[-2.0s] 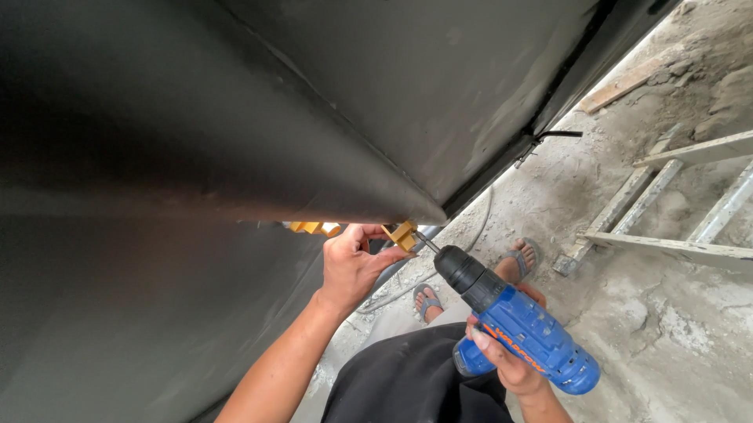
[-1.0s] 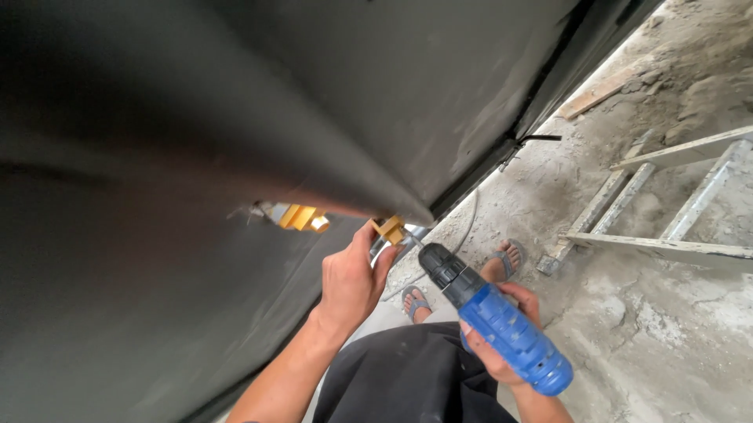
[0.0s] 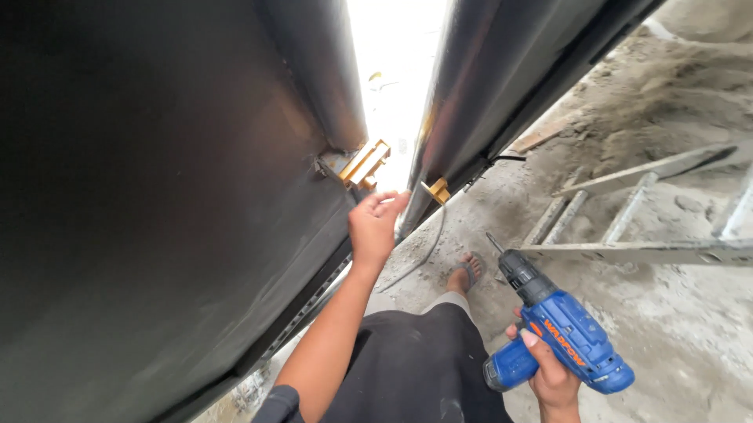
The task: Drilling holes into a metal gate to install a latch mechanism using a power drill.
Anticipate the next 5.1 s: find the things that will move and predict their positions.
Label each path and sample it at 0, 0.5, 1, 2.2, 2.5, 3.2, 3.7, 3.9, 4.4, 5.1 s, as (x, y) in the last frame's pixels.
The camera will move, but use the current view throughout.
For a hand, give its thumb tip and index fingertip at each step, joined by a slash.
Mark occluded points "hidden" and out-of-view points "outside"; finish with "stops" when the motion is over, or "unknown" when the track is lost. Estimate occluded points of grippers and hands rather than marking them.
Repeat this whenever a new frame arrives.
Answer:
blue cordless drill: (559, 331) (548, 326) (540, 242) (440, 313) (460, 312) stops
dark metal gate leaf with slide bolt: (165, 200) (163, 213) (168, 220) (173, 213) (173, 213) (180, 226) (178, 227) (173, 241) stops
dark metal gate leaf with latch keeper: (506, 76) (506, 76) (506, 76) outside outside outside outside outside outside outside
gold slide bolt latch: (365, 165) (362, 166) (370, 165) (374, 166) (374, 166) (371, 165) (386, 177) (392, 183) (395, 184) (409, 199)
left hand: (406, 198)/(400, 195) (369, 172)/(385, 184) (387, 181)/(400, 188) (437, 177)/(439, 183) (440, 174)/(429, 184) (375, 168)/(386, 181) (391, 188)/(400, 199) (397, 194)/(407, 206) (398, 194)/(409, 207) (402, 216)/(420, 218)
right hand: (527, 333)/(531, 309) (518, 332)/(518, 321) (506, 261)/(513, 244) (435, 318)/(443, 311) (435, 221)/(470, 165) (435, 202)/(454, 150) stops

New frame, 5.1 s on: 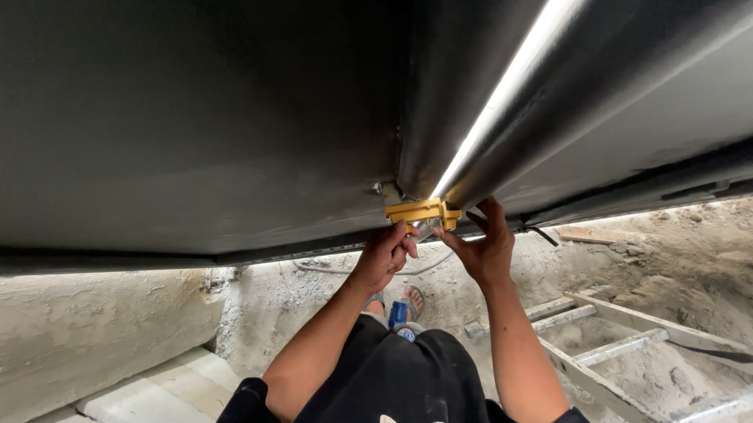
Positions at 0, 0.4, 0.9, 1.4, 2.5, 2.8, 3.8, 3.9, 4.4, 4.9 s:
dark metal gate leaf with slide bolt: (218, 135) (229, 141) (229, 137) (230, 133) (258, 41) (261, 62) stops
dark metal gate leaf with latch keeper: (612, 112) (615, 121) (612, 122) (606, 117) (629, 171) (597, 195) (537, 163) stops
gold slide bolt latch: (414, 211) (414, 219) (414, 221) (413, 215) (387, 116) stops
left hand: (402, 222)/(416, 233) (404, 231)/(418, 241) (404, 229)/(417, 241) (400, 223)/(415, 236) (409, 174)/(409, 182) (438, 225)/(452, 183) (439, 230)/(450, 182) (438, 229)/(449, 182) (437, 224)/(446, 181) (435, 219)/(453, 181)
right hand: (436, 232)/(479, 196) (438, 230)/(480, 193) (438, 230)/(480, 192) (437, 229)/(480, 191) (437, 231)/(472, 205) (436, 236)/(470, 210) (423, 223)/(454, 217) (424, 223)/(453, 216) (434, 229)/(452, 219) (433, 227)/(451, 218)

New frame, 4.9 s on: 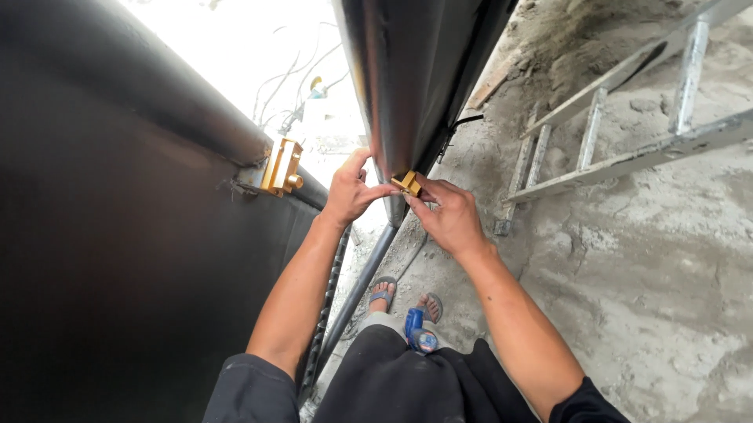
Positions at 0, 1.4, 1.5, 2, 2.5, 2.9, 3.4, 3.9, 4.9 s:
dark metal gate leaf with slide bolt: (135, 229) (135, 229) (135, 229) (135, 229) (135, 229) (135, 229) (135, 229) (135, 229) (131, 336)
dark metal gate leaf with latch keeper: (418, 76) (423, 113) (424, 105) (404, 65) (379, 52) (383, 52) (393, 44) (415, 20) outside
gold slide bolt latch: (281, 167) (281, 167) (281, 167) (281, 167) (281, 167) (281, 167) (281, 167) (281, 167) (306, 169)
left hand: (402, 191)/(381, 153) (394, 193)/(380, 154) (394, 192)/(379, 153) (379, 189)/(360, 169) (417, 196)/(389, 182) (421, 195)/(395, 181) (424, 191)/(399, 181) (397, 195)/(381, 187) (317, 176)/(332, 183)
right hand: (409, 199)/(413, 177) (403, 204)/(417, 177) (405, 204)/(419, 173) (406, 198)/(415, 172) (416, 197)/(416, 172) (414, 196)/(415, 172) (416, 191)/(420, 169) (419, 194)/(422, 148) (420, 198)/(423, 153)

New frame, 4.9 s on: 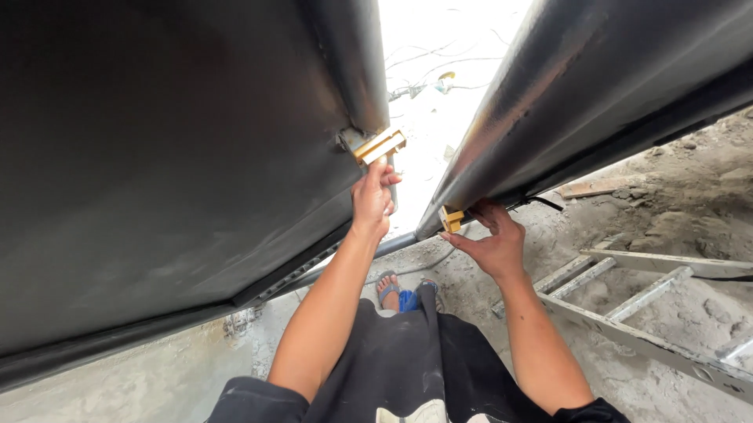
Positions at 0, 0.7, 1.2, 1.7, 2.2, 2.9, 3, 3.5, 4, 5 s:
dark metal gate leaf with slide bolt: (177, 170) (206, 164) (214, 160) (216, 169) (211, 167) (219, 179) (216, 179) (212, 186) (229, 179) (228, 177)
dark metal gate leaf with latch keeper: (582, 94) (564, 102) (570, 91) (566, 96) (563, 103) (558, 114) (558, 112) (579, 104) (572, 107) (565, 103)
gold slide bolt latch: (380, 147) (408, 205) (408, 205) (408, 203) (412, 212) (417, 236) stops
left hand: (384, 158)/(391, 171) (409, 218)/(415, 228) (408, 218)/(417, 230) (410, 218)/(416, 242) (407, 227)/(424, 246) (411, 250)/(423, 261) (412, 249)/(424, 260) (412, 250)/(425, 261) (413, 255)/(422, 274) (417, 249)/(422, 278)

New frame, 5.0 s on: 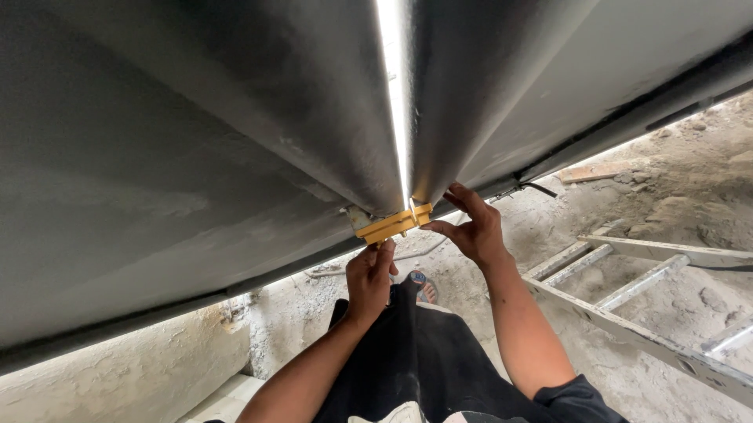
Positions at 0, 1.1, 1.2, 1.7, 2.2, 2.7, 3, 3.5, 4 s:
blue cordless drill: (416, 278) (416, 278) (416, 278) (416, 278) (416, 278) (381, 302) (383, 324) (386, 367) outside
dark metal gate leaf with slide bolt: (188, 170) (196, 162) (195, 165) (197, 128) stops
dark metal gate leaf with latch keeper: (541, 88) (542, 89) (537, 86) (573, 83) (582, 78) (583, 55) (597, 114) (529, 148) (529, 148)
gold slide bolt latch: (386, 227) (375, 194) (369, 182) (346, 136) stops
left hand: (387, 243)/(393, 273) (367, 207)/(390, 214) (364, 195)/(382, 197) (416, 229)/(409, 207) (423, 228)/(410, 205) (422, 225)/(410, 201) (429, 228)/(416, 200) (400, 240)/(402, 219) (328, 302)/(343, 294)
right hand: (428, 228)/(450, 194) (427, 229)/(451, 193) (426, 228)/(452, 191) (435, 223)/(467, 177) (439, 246)/(462, 222) (391, 316)/(388, 299) (381, 312)/(392, 298) (395, 395)/(411, 391) outside

